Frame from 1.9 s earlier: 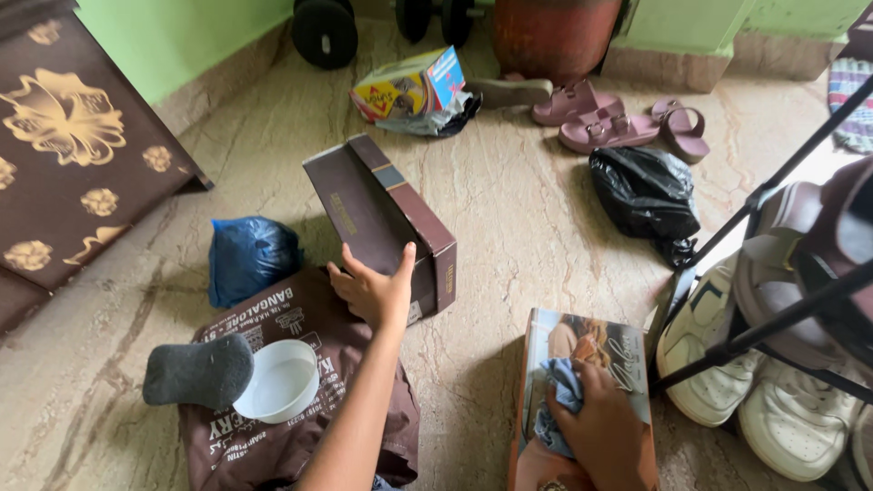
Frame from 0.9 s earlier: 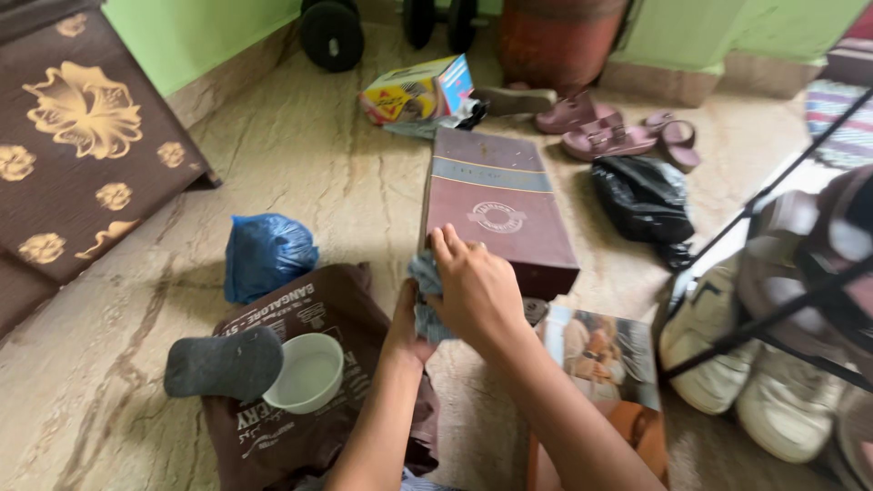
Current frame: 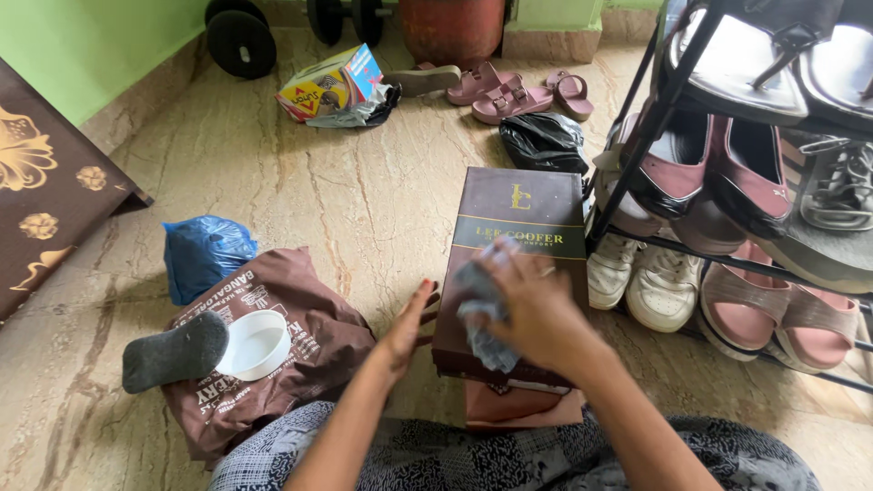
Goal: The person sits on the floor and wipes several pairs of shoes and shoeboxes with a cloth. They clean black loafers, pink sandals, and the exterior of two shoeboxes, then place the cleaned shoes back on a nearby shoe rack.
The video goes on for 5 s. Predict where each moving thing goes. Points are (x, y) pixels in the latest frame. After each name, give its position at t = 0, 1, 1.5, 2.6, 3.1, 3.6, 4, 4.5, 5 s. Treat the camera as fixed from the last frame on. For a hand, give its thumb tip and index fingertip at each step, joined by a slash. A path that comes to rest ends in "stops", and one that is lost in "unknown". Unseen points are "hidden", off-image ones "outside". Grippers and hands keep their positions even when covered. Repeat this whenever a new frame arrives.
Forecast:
brown Lee Coofer shoebox: (516, 273) (509, 275) (503, 278) (506, 284) (501, 283) (502, 279) (488, 270) (485, 278) (480, 258)
light blue cloth: (487, 303) (528, 185) (528, 317) (458, 232) (558, 320) (582, 326) (440, 350) (418, 383) (508, 331)
left hand: (428, 289)/(435, 288) (448, 306)/(470, 308) (441, 306)/(459, 302) (447, 321)/(454, 307) (447, 314)/(445, 302) (428, 328)/(436, 305) (394, 312)/(407, 315) (406, 298)/(432, 307) (404, 278)/(419, 280)
right hand: (468, 324)/(482, 263) (507, 193)/(515, 164) (507, 336)/(506, 285) (441, 248)/(439, 215) (543, 322)/(565, 287) (567, 313)/(578, 287) (437, 425)/(448, 345) (429, 446)/(411, 385) (502, 392)/(512, 317)

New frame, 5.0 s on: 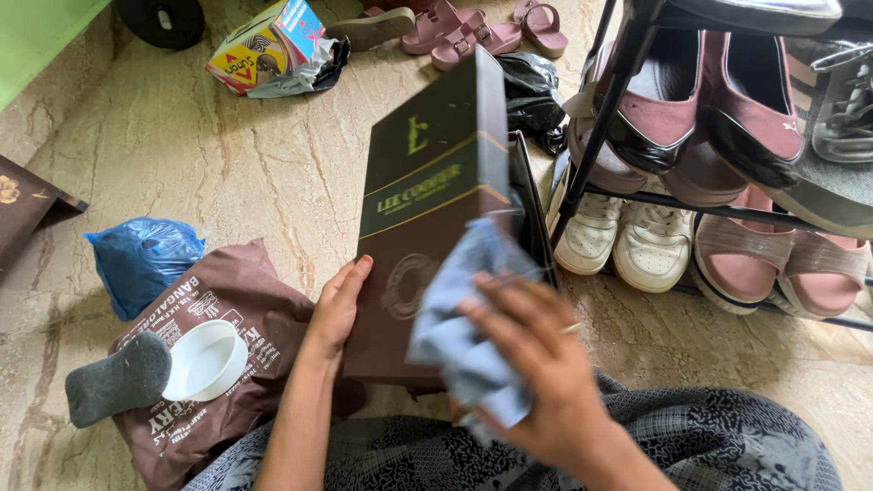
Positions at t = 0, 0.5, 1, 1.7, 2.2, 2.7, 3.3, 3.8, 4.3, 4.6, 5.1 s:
brown Lee Coofer shoebox: (439, 232) (471, 248) (477, 258) (469, 252) (474, 258) (467, 265) (466, 259) (467, 268) (475, 261) (478, 260) (469, 256)
light blue cloth: (471, 321) (573, 311) (585, 304) (511, 280) (493, 284) (471, 231) (461, 137) (415, 258) (439, 276) (440, 271) (424, 162)
left hand: (364, 261)/(385, 259) (393, 266)/(402, 271) (406, 275)/(398, 244) (439, 281)/(422, 242) (443, 285)/(434, 249) (468, 294)/(438, 231) (463, 301)/(422, 219) (413, 279)/(383, 228) (464, 296)/(435, 253) (453, 281)/(421, 244) (426, 165)/(400, 137)
right hand: (472, 391)/(472, 306) (567, 308)/(576, 263) (576, 292)/(582, 254) (514, 322)/(514, 259) (482, 337)/(477, 275) (463, 268)/(454, 216) (442, 168)/(448, 132) (405, 283)/(390, 248) (474, 186)/(475, 169) (479, 176)/(492, 154) (474, 180)/(477, 153)

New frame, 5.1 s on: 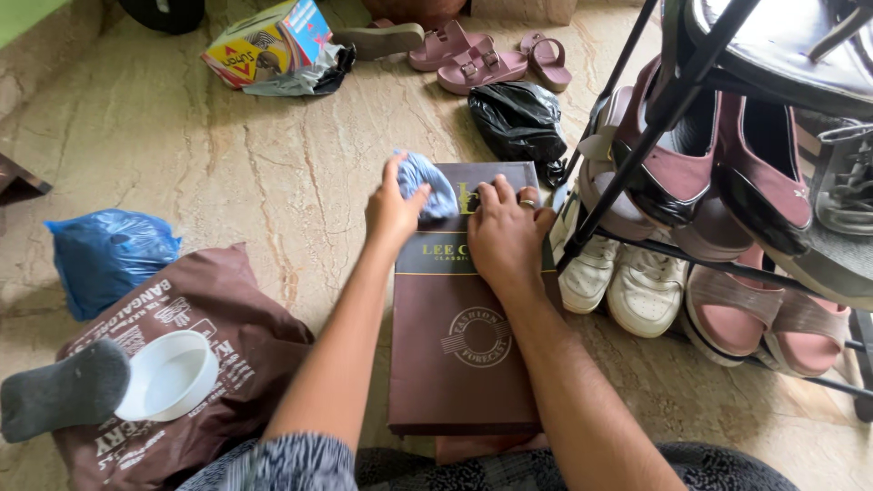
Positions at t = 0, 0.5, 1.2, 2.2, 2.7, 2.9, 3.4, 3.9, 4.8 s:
brown Lee Coofer shoebox: (471, 296) (475, 299) (486, 303) (484, 304) (479, 309) (479, 309) (479, 309) (479, 304) (479, 314)
light blue cloth: (426, 187) (421, 199) (426, 389) (541, 178) (531, 172) (529, 169) (540, 250) (563, 363) (588, 392)
left hand: (427, 191)/(402, 159) (422, 200)/(396, 172) (434, 394)/(400, 343) (541, 190)/(531, 157) (499, 233)/(487, 184) (471, 280)/(428, 237) (459, 272)/(416, 245) (442, 269)/(398, 247) (408, 316)/(445, 326)
right hand: (478, 214)/(484, 187) (475, 214)/(479, 185) (481, 218)/(491, 199) (505, 198)/(514, 170) (488, 198)/(504, 172) (476, 204)/(506, 172) (519, 293)/(524, 257) (529, 435)/(551, 375) (579, 414)/(578, 386)

